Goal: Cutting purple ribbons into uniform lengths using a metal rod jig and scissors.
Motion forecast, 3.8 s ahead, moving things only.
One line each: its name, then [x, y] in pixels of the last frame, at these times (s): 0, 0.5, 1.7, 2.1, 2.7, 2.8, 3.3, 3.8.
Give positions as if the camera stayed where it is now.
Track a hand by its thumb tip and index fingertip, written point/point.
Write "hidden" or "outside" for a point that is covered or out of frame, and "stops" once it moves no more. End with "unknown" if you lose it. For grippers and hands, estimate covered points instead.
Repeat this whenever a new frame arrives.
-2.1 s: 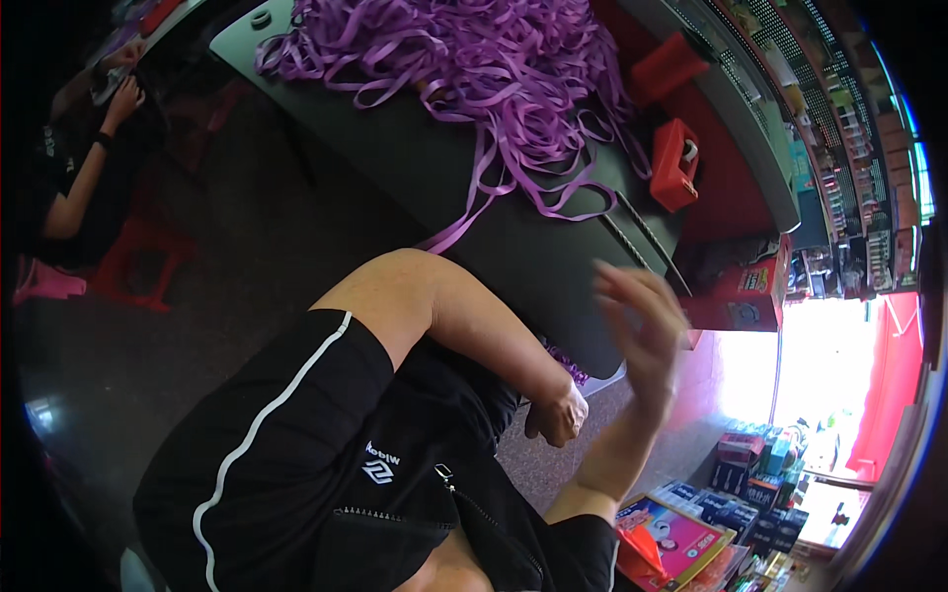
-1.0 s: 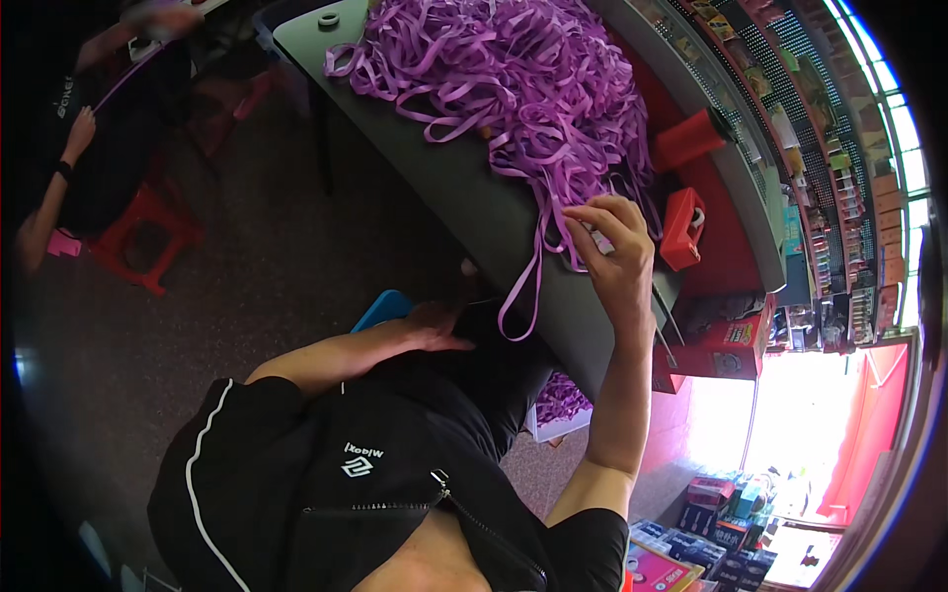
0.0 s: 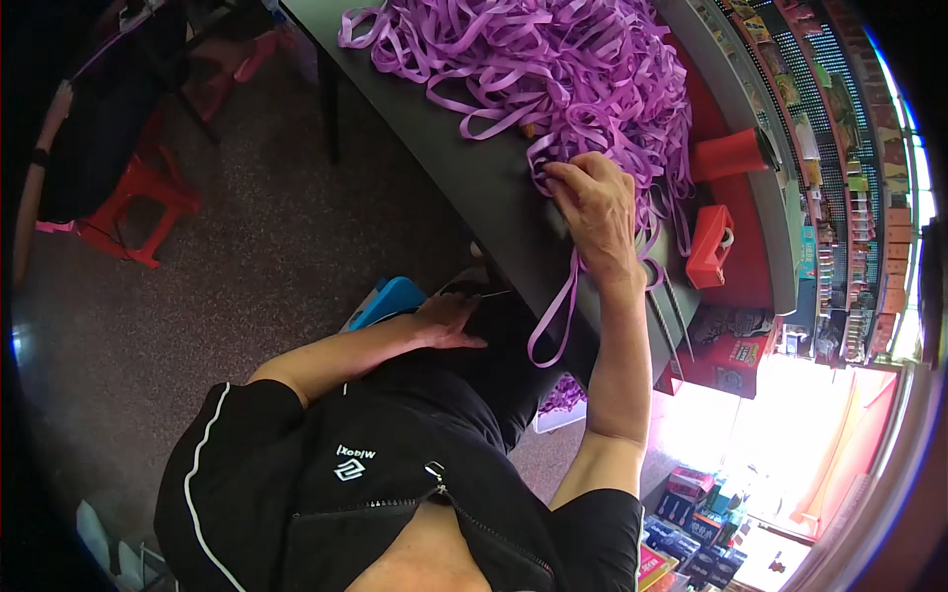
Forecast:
purple ribbon strand: [545, 175] [712, 90] [826, 239] [793, 289] [745, 259] [718, 262] [703, 421] [595, 438]
tangled clump of purple ribbons: [600, 136] [635, 172] [659, 237] [614, 224] [625, 146] [635, 123] [570, 85] [565, 89]
left hand: [485, 344]/[475, 295] [483, 344]/[474, 296] [619, 167]/[705, 168] [659, 221]/[668, 226] [687, 98]/[686, 122] [681, 56]/[681, 71] [618, 78]/[616, 46] [553, 284]/[565, 275]
right hand: [556, 184]/[556, 173] [759, 88]/[736, 81] unknown

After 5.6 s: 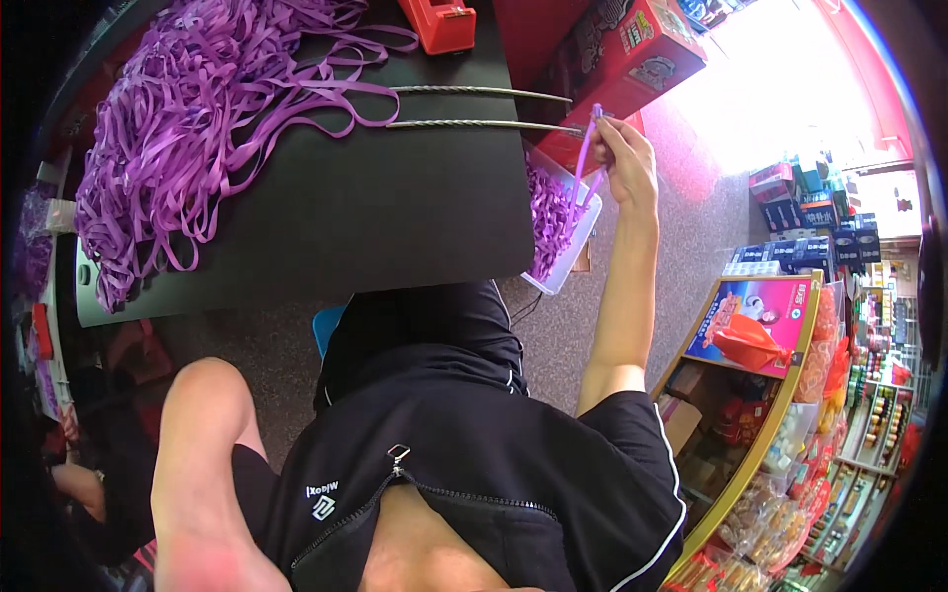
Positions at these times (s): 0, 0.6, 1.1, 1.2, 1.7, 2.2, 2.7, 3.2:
purple ribbon strand: [587, 151] [535, 112] [524, 116] [521, 122] [520, 119] [506, 150] stops
left hand: outside [517, 65]/[514, 60] [527, 96]/[520, 92] stops
right hand: [602, 123]/[596, 124] [545, 114]/[540, 122] [535, 117]/[522, 117] [544, 117]/[531, 112] [516, 127]/[509, 122] [499, 211]/[499, 204] [496, 208]/[500, 206] [494, 227]/[491, 216]

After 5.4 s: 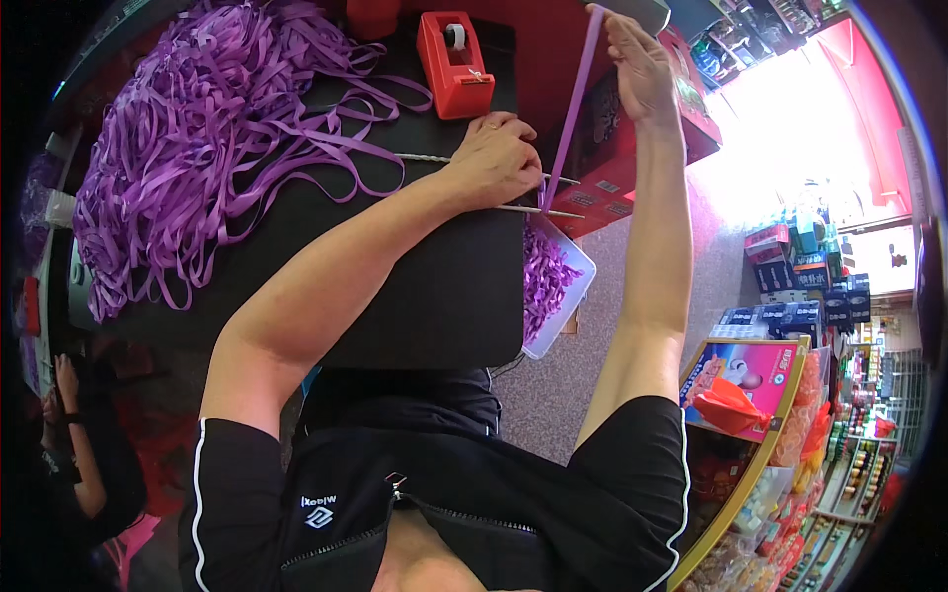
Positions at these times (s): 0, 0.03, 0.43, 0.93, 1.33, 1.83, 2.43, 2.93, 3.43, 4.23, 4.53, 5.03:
purple ribbon strand: [569, 126] [565, 125] [537, 147] [533, 203] [529, 233] [552, 234] [546, 165] [541, 189] [540, 195] [555, 182] [549, 239] [529, 248]
right hand: [616, 27]/[600, 14] [604, 27]/[589, 16] [539, 73]/[527, 67] [504, 198]/[498, 194] [518, 322]/[519, 308] [581, 310]/[577, 297] [567, 117]/[548, 115] [544, 145]/[529, 148] [543, 234]/[529, 224] [620, 140]/[586, 134] [598, 328]/[572, 320] [524, 333]/[516, 320]

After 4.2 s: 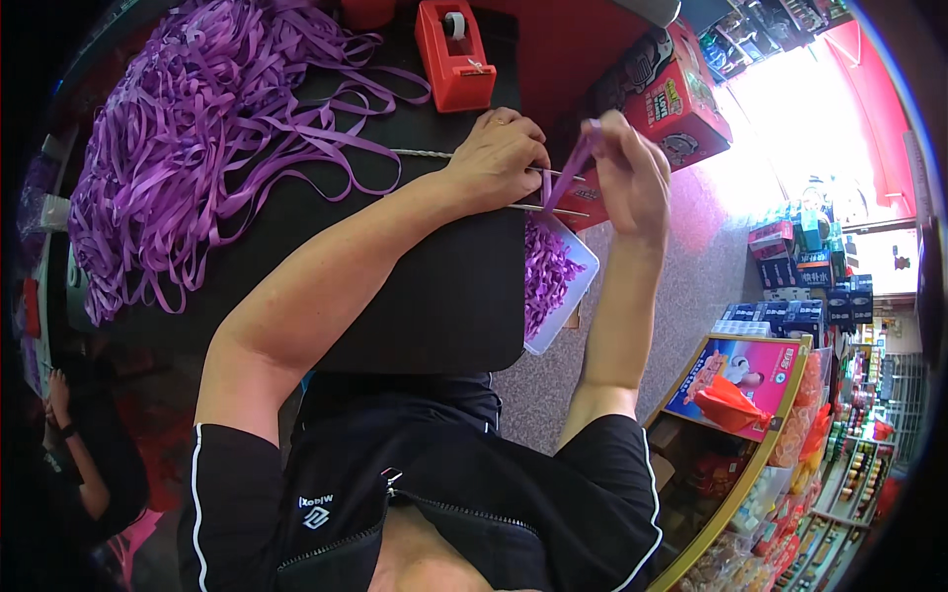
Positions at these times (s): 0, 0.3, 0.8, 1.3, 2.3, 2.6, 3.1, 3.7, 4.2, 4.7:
purple ribbon strand: [561, 178] [554, 236] [533, 244] [553, 248] [565, 232] [565, 175] [546, 166] [544, 188] stops
left hand: [529, 176]/[541, 164] [529, 174]/[540, 164] [545, 178]/[537, 161] [546, 178]/[537, 161] [546, 176]/[539, 162] [536, 172]/[537, 160] [528, 171]/[534, 151] [528, 175]/[537, 162] [528, 156]/[542, 137] [564, 165]/[563, 178]
right hand: [630, 135]/[595, 128] [602, 330]/[576, 322] [526, 332]/[518, 318] [576, 344]/[557, 319] [612, 291]/[604, 279] [630, 125]/[601, 119] [566, 116]/[542, 121] [540, 216]/[532, 205] [567, 223]/[545, 218] [587, 193]/[552, 213]

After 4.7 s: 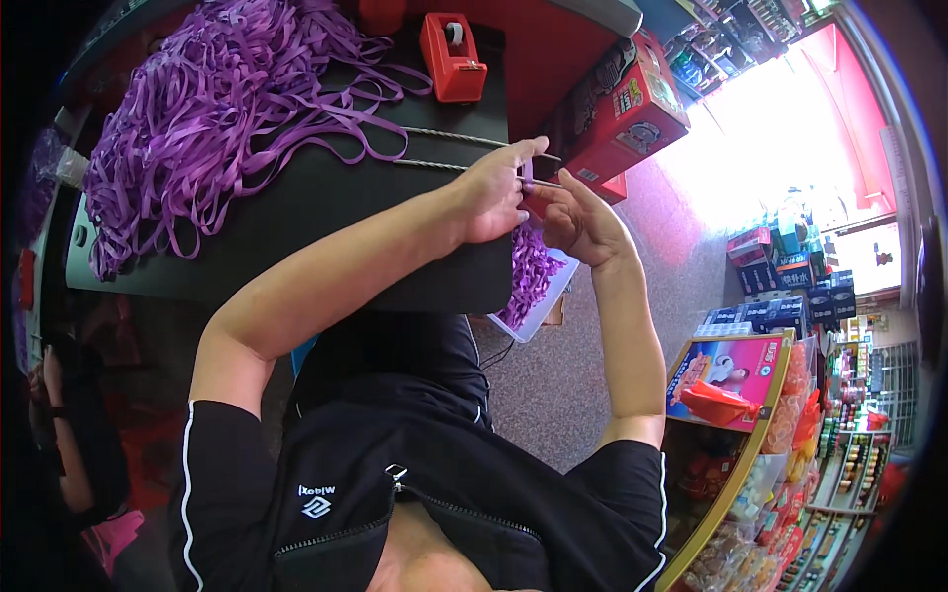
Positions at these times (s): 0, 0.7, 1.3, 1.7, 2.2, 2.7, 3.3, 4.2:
piece of clear tape: hidden hidden hidden [480, 71] [486, 71] [491, 71] [490, 72] [539, 177]
left hand: [544, 140]/[545, 159] [503, 123]/[527, 151] [507, 126]/[531, 151] [509, 128]/[543, 142] [511, 132]/[544, 139] [514, 131]/[541, 135] [504, 124]/[540, 130] [534, 169]/[535, 166]
right hand: [565, 171]/[535, 188] [515, 55]/[505, 63] [504, 43]/[508, 54] [496, 68]/[497, 78] [493, 74]/[493, 87] [496, 76]/[494, 89] [494, 77]/[490, 91] [569, 170]/[552, 167]

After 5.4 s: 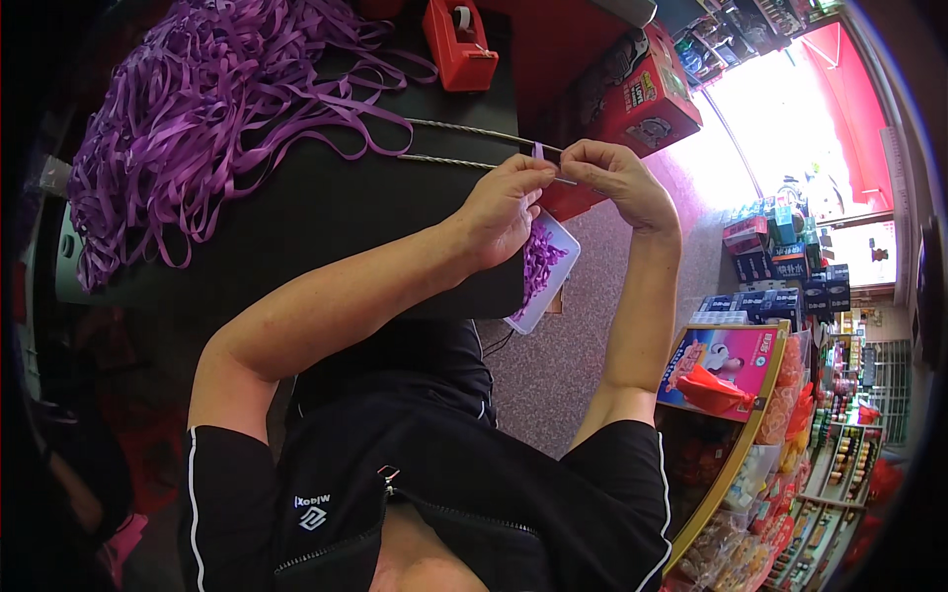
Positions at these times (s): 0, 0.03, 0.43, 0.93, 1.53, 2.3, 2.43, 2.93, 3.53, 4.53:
piece of clear tape: [558, 164] [559, 162] [546, 159] [541, 158] [535, 154] hidden hidden hidden hidden hidden
left hand: [550, 166]/[551, 160] [548, 162]/[550, 156] [526, 142]/[537, 142] unknown
right hand: [572, 166]/[563, 168] [573, 165]/[565, 167] [551, 160]/[547, 166] [546, 160]/[546, 166] [541, 161]/[550, 160] [536, 178]/[515, 155] [536, 181]/[514, 159] [540, 169]/[524, 164] [540, 167]/[528, 171] [570, 143]/[549, 169]

